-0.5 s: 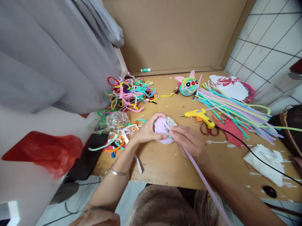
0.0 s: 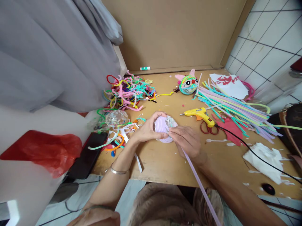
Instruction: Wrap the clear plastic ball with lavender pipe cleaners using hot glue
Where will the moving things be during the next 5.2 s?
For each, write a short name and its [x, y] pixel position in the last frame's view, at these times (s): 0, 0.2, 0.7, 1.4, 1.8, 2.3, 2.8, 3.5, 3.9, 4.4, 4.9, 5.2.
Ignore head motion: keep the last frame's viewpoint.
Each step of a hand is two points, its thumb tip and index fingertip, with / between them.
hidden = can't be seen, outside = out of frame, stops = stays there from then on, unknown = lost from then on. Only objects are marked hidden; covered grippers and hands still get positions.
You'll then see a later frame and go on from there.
long lavender pipe cleaner: [195, 173] [195, 173] [194, 174] [193, 175] [193, 176] [200, 177] [198, 178] [195, 177] [195, 177] [196, 179] [196, 180] [200, 179]
left hand: [167, 137]/[166, 118] [168, 137]/[166, 118] [168, 136]/[166, 118] [167, 124]/[166, 118] [167, 126]/[166, 118] [169, 129]/[168, 119] stops
right hand: [174, 138]/[167, 135] [173, 139]/[167, 136] [173, 139]/[167, 136] [174, 139]/[167, 136] [174, 139]/[166, 136] [172, 139]/[169, 125] [172, 138]/[170, 123] [170, 137]/[167, 122] [170, 137]/[166, 125] [172, 139]/[171, 136] [172, 137]/[171, 136] [172, 138]/[168, 137]

